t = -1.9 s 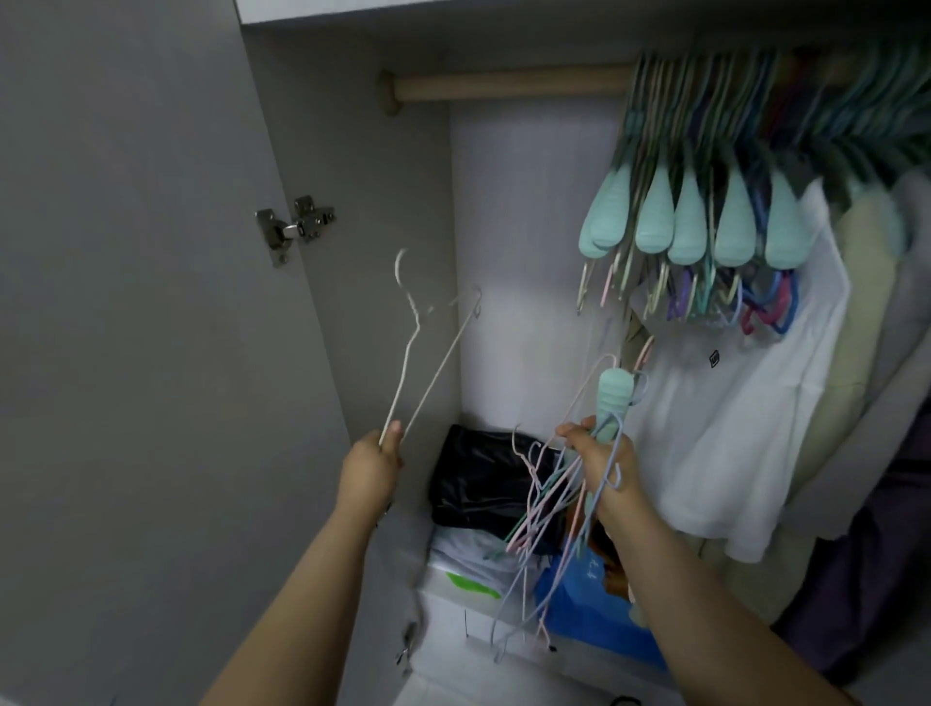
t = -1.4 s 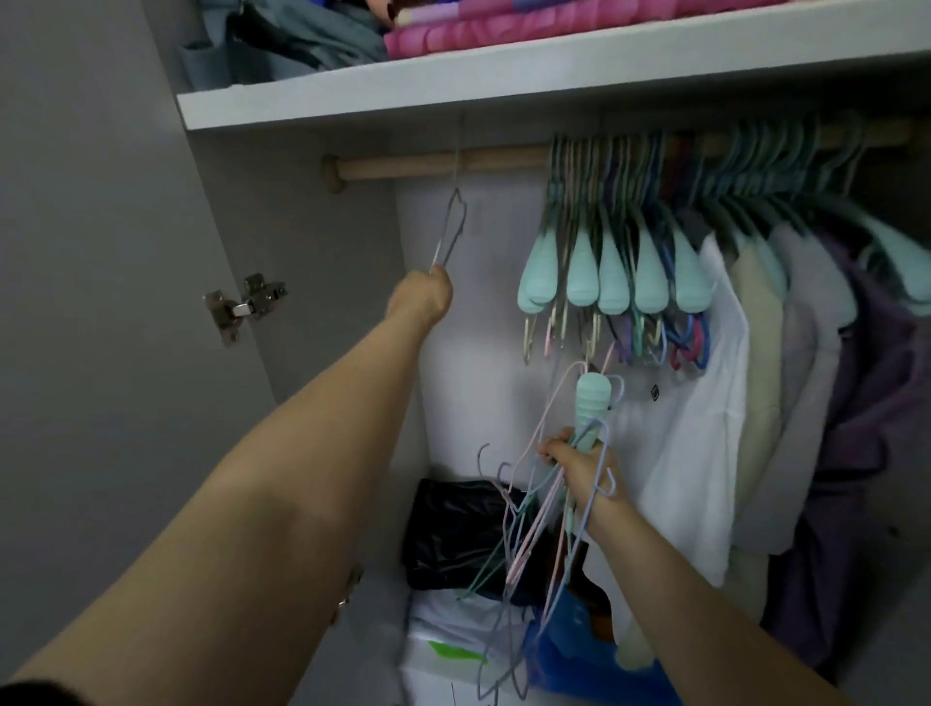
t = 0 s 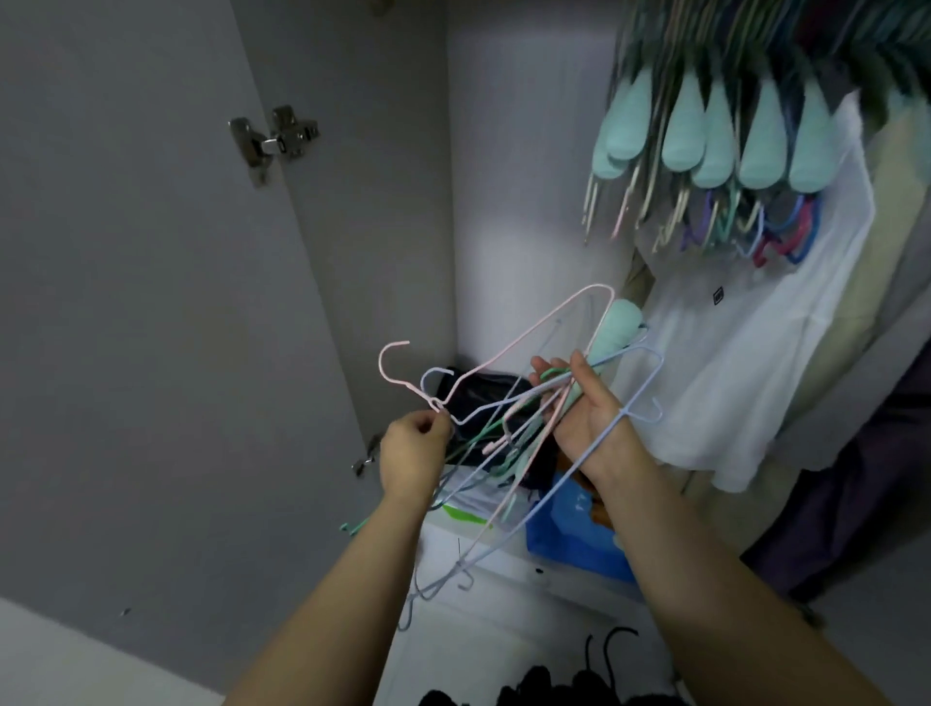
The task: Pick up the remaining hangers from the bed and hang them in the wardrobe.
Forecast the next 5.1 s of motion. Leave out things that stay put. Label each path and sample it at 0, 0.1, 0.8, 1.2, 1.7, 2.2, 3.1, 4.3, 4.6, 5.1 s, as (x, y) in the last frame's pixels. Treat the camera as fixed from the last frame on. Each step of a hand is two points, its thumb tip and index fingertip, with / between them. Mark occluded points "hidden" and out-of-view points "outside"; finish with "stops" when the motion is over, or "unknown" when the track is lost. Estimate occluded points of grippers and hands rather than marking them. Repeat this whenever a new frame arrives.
bunch of pastel wire hangers: (527, 444) (526, 445) (504, 461) (483, 468) (437, 472) (425, 479) (424, 477) (391, 433) (385, 412) (373, 387)
mint green plastic hanger: (570, 386) (571, 390) (561, 380) (514, 387) (474, 403) (438, 398) (491, 361) (518, 442) (523, 421) (544, 425)
light blue wire hanger: hidden hidden hidden hidden hidden hidden hidden (419, 315) (397, 302) (383, 286)
pink wire hanger: hidden hidden hidden (460, 396) (414, 393) (408, 393) (420, 386) (407, 367) (404, 361) (405, 351)
green wire hanger: (451, 473) (451, 468) (475, 469) (462, 513) (467, 535) (481, 487) (492, 455) (440, 437) (443, 416) (436, 399)
left hand: (444, 414)/(447, 441) (438, 406)/(440, 436) (458, 413)/(458, 440) (416, 401)/(481, 407) (464, 425)/(468, 394) (440, 396)/(436, 387) (444, 402)/(449, 405) (373, 361)/(394, 375) (364, 345)/(380, 359) (359, 340)/(374, 359)
right hand: (569, 348)/(557, 363) (577, 356)/(551, 366) (550, 341)/(535, 361) (489, 331)/(484, 358) (428, 342)/(428, 358) (426, 368)/(425, 352) (470, 338)/(463, 317) (540, 379)/(534, 381) (548, 367)/(511, 392) (511, 428)/(513, 435)

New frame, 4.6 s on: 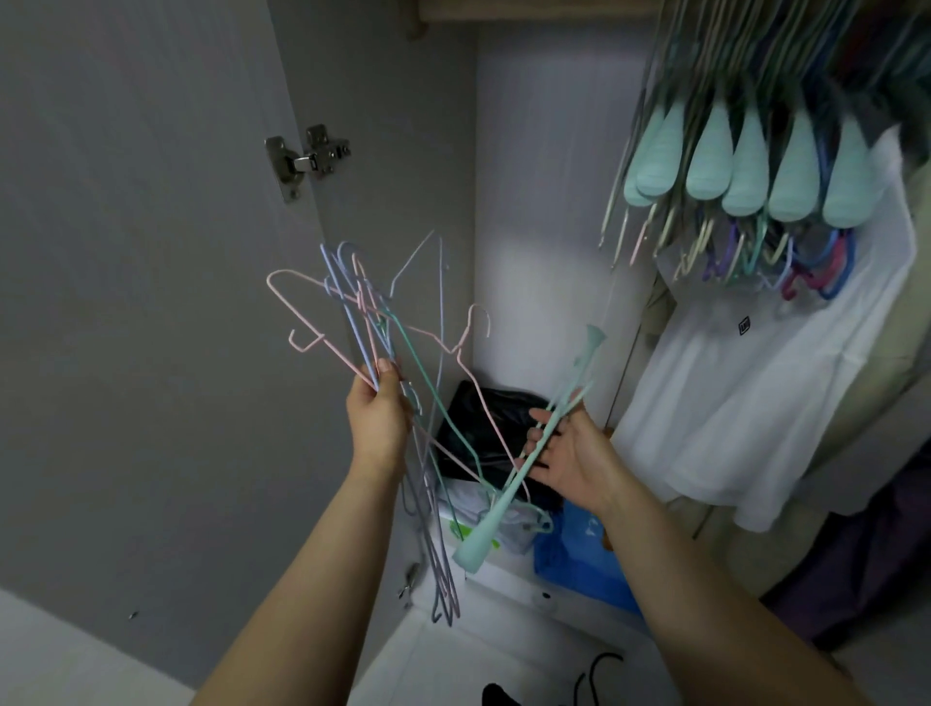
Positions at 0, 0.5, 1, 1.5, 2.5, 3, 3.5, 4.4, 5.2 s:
bunch of pastel wire hangers: (400, 429) (390, 404) (394, 390) (385, 361) (408, 410) (386, 398) (404, 422) (405, 403) (404, 352)
mint green plastic hanger: (538, 444) (560, 449) (580, 442) (584, 419) (613, 438) (595, 469) (520, 406) (501, 322) (585, 86)
light blue wire hanger: (417, 320) (405, 304) (420, 297) (429, 256) (395, 319) (393, 301) (402, 315) (407, 319) (413, 230)
pink wire hanger: (422, 378) (423, 369) (427, 361) (428, 340) (420, 363) (409, 361) (418, 374) (425, 349) (431, 295)
green wire hanger: (458, 437) (452, 419) (455, 412) (452, 390) (478, 408) (446, 418) (437, 432) (451, 419) (451, 369)
left hand: (383, 361)/(399, 376) (379, 356)/(392, 376) (382, 343)/(397, 369) (376, 322)/(396, 336) (387, 350)/(399, 363) (374, 340)/(383, 359) (404, 338)/(411, 354) (394, 306)/(405, 323) (400, 233)/(411, 251)
right hand: (566, 391)/(527, 414) (526, 451)/(527, 458) (581, 430)/(574, 422) (541, 446)/(541, 454) (598, 460)/(585, 453) (602, 500)/(597, 504) (537, 414)/(536, 383) (530, 410)/(521, 364) (586, 91)/(568, 105)

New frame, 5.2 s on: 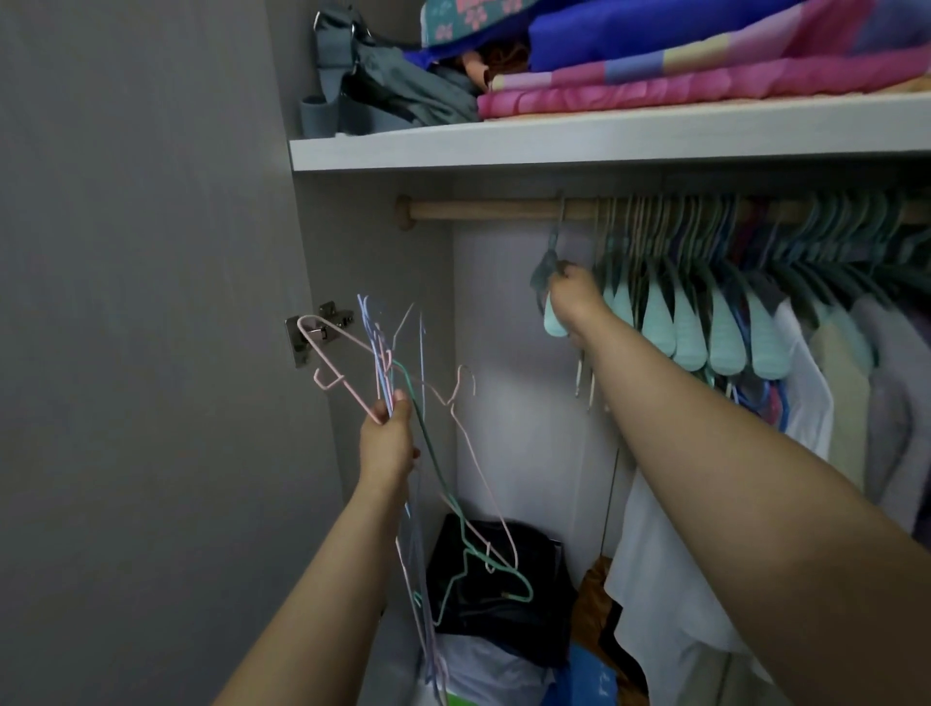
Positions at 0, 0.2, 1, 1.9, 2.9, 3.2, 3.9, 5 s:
bunch of pastel wire hangers: (404, 502) (401, 519) (404, 591) (450, 590) (423, 596) (419, 610) (427, 588) (406, 583)
mint green plastic hanger: (551, 284) (587, 301) (585, 322) stops
light blue wire hanger: (412, 386) (414, 401) (465, 502) (503, 511) (461, 492) (484, 489) (513, 508) (506, 497)
pink wire hanger: (429, 444) (425, 452) (458, 533) (471, 558) (471, 553) (496, 596) (464, 592) (429, 572)
green wire hanger: (451, 517) (450, 527) (476, 626) (492, 610) (432, 635) (432, 649) (452, 644) (415, 608)
left hand: (400, 390)/(410, 404) (393, 408)/(401, 426) (418, 516)/(429, 537) (456, 541)/(478, 554) (446, 535)/(449, 525) (431, 526)/(455, 518) (383, 506)/(382, 527) (325, 501)/(355, 497)
right hand: (548, 273)/(535, 281) (583, 286)/(580, 282) (511, 532)/(513, 510) (495, 542)/(501, 556) (549, 485)/(540, 488) (479, 554)/(463, 538) (524, 489)/(516, 489) (529, 527)/(505, 542)

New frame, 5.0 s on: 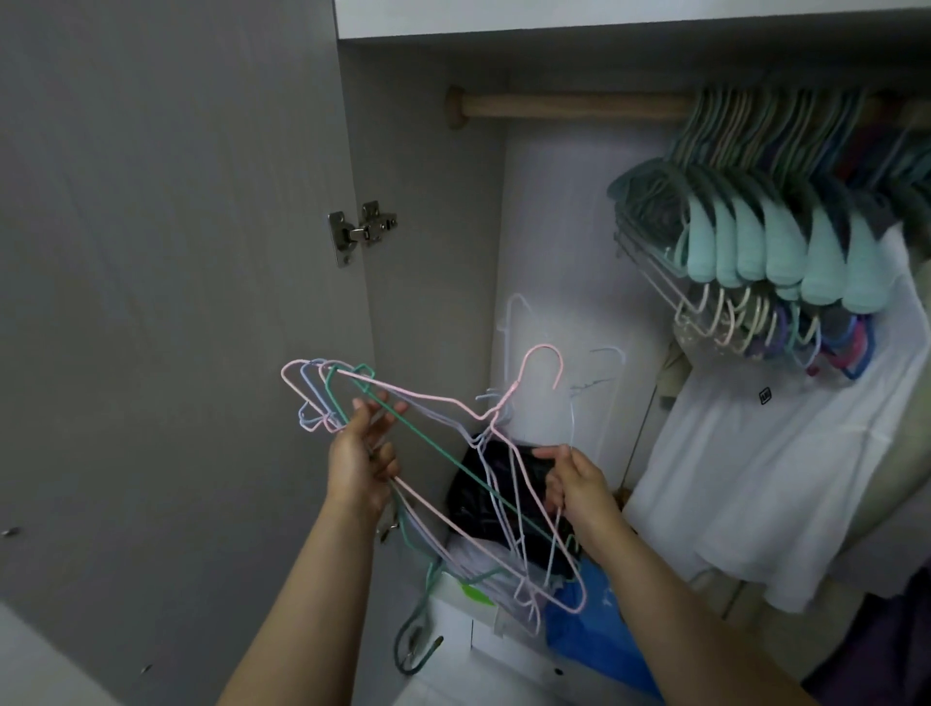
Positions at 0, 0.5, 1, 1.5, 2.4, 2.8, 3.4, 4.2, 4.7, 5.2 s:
bunch of pastel wire hangers: (436, 480) (446, 468) (473, 460) (435, 454) (441, 446) (443, 446) (398, 463) (441, 393) (436, 415) (430, 458)
light blue wire hanger: (538, 415) (585, 374) (601, 364) (562, 394) (536, 353) (555, 363) (543, 335) (556, 176) (648, 222) (625, 256)
pink wire hanger: (458, 473) (446, 505) (418, 581) (407, 586) (390, 561) (390, 552) (418, 520) (410, 457) (374, 498) (378, 532)
green wire hanger: (444, 502) (446, 483) (469, 485) (450, 475) (448, 475) (450, 481) (400, 484) (461, 421) (455, 450) (443, 493)
left hand: (364, 399)/(392, 398) (391, 401)/(404, 412) (428, 400)/(440, 427) (379, 405)/(394, 386) (394, 392)/(408, 374) (407, 383)/(423, 373) (387, 388)/(391, 398) (389, 305)/(416, 302) (364, 336)/(402, 340) (353, 380)/(400, 383)
right hand: (559, 445)/(534, 456) (613, 438)/(587, 450) (615, 407)/(596, 453) (520, 502)/(520, 491) (533, 491)/(508, 477) (506, 498)/(512, 491) (530, 474)/(533, 473) (563, 204)/(571, 249) (630, 256)/(617, 276) (461, 576)/(477, 451)

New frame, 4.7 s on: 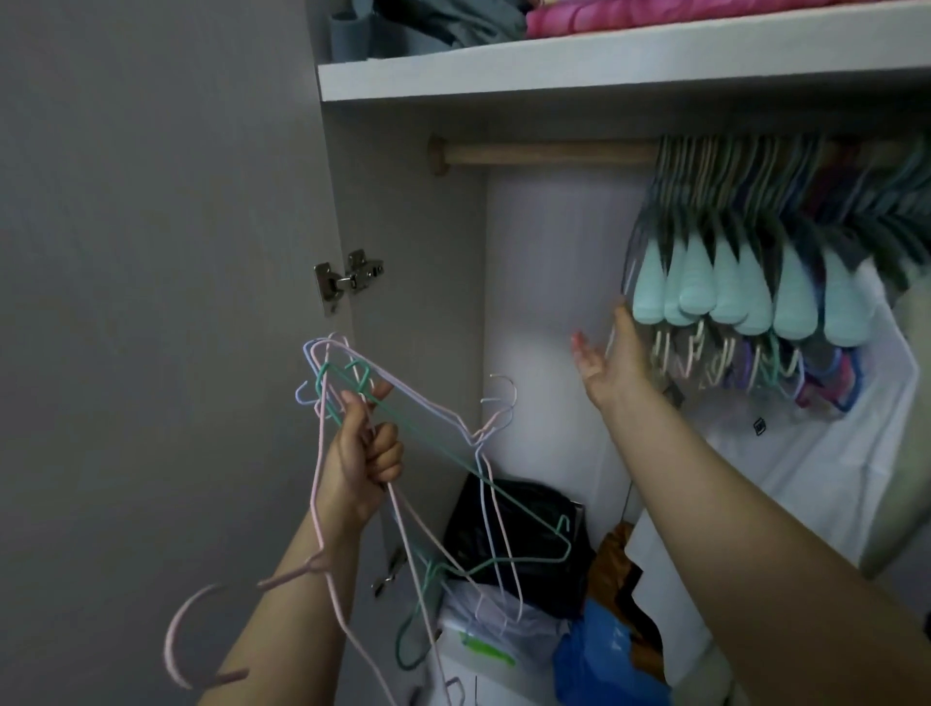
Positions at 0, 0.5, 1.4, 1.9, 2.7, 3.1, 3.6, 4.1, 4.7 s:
bunch of pastel wire hangers: (429, 466) (425, 512) (417, 568) (405, 575) (383, 585) (440, 522) (463, 506) (429, 478) (439, 460)
light blue wire hanger: (633, 269) (614, 313) stops
pink wire hanger: (367, 560) (373, 598) (515, 532) (523, 541) (570, 570) (505, 589) (522, 478) (549, 344) (589, 265)
green wire hanger: (451, 502) (440, 550) (463, 514) (439, 590) (390, 608) (439, 566) (469, 527) (442, 499) (452, 487)
left hand: (353, 388)/(392, 389) (342, 434)/(391, 433) (423, 468)/(421, 482) (458, 516)/(430, 526) (385, 491)/(388, 511) (429, 437)/(456, 447) (439, 381)/(444, 400) (429, 354)/(434, 364) (435, 337)/(453, 350)
right hand: (616, 296)/(604, 313) (463, 640)/(473, 499) (527, 582)/(525, 490) (539, 465)/(521, 467) (558, 470)/(580, 511) (453, 487)/(463, 508) (537, 510)/(535, 458) (544, 414)/(549, 417) (572, 266)/(561, 288)

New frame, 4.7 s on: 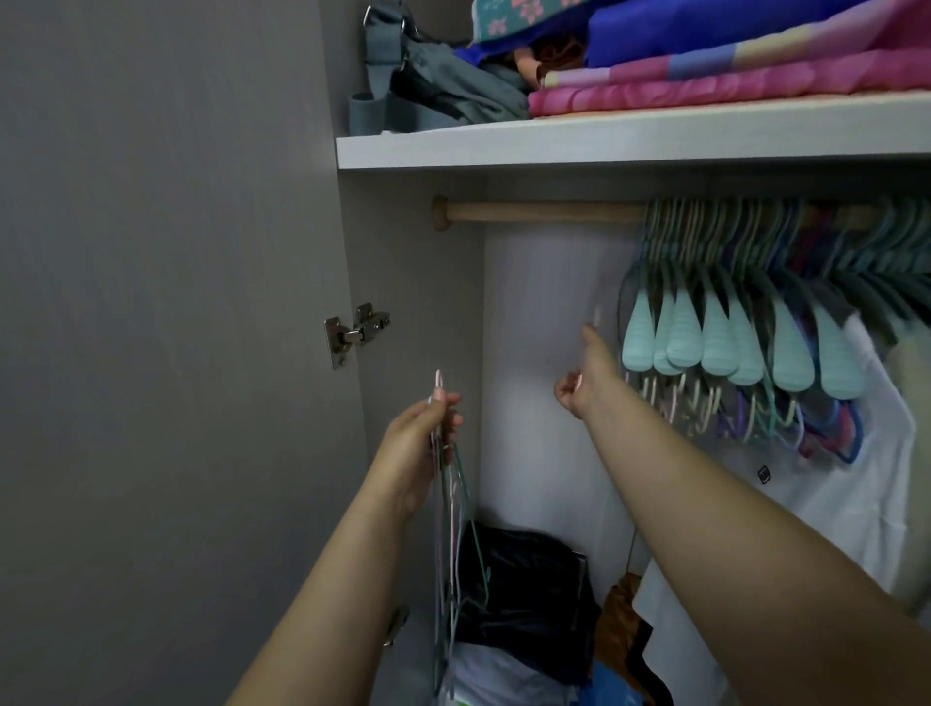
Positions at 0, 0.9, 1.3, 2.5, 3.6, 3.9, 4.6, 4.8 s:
bunch of pastel wire hangers: (448, 517) (469, 625) (455, 629) (404, 621) (414, 546) (459, 540) (463, 554) (468, 552)
pink wire hanger: (594, 320) (627, 367) stops
green wire hanger: (463, 546) (468, 671) (458, 690) (583, 635) (531, 301) (633, 320) (623, 343) (623, 343)
left hand: (444, 390)/(461, 402) (434, 437)/(437, 487) (446, 460)/(448, 512) (377, 456)/(399, 494) (403, 460)/(412, 472) (372, 476)/(387, 496) (347, 498)/(347, 518) (360, 493)/(358, 513)
right hand: (575, 318)/(563, 339) (439, 492)/(462, 425) (440, 497)/(448, 452) (535, 471)/(536, 484) (569, 357)/(569, 338) (609, 396)/(611, 365) (575, 625)/(574, 639) (552, 593)/(571, 612)

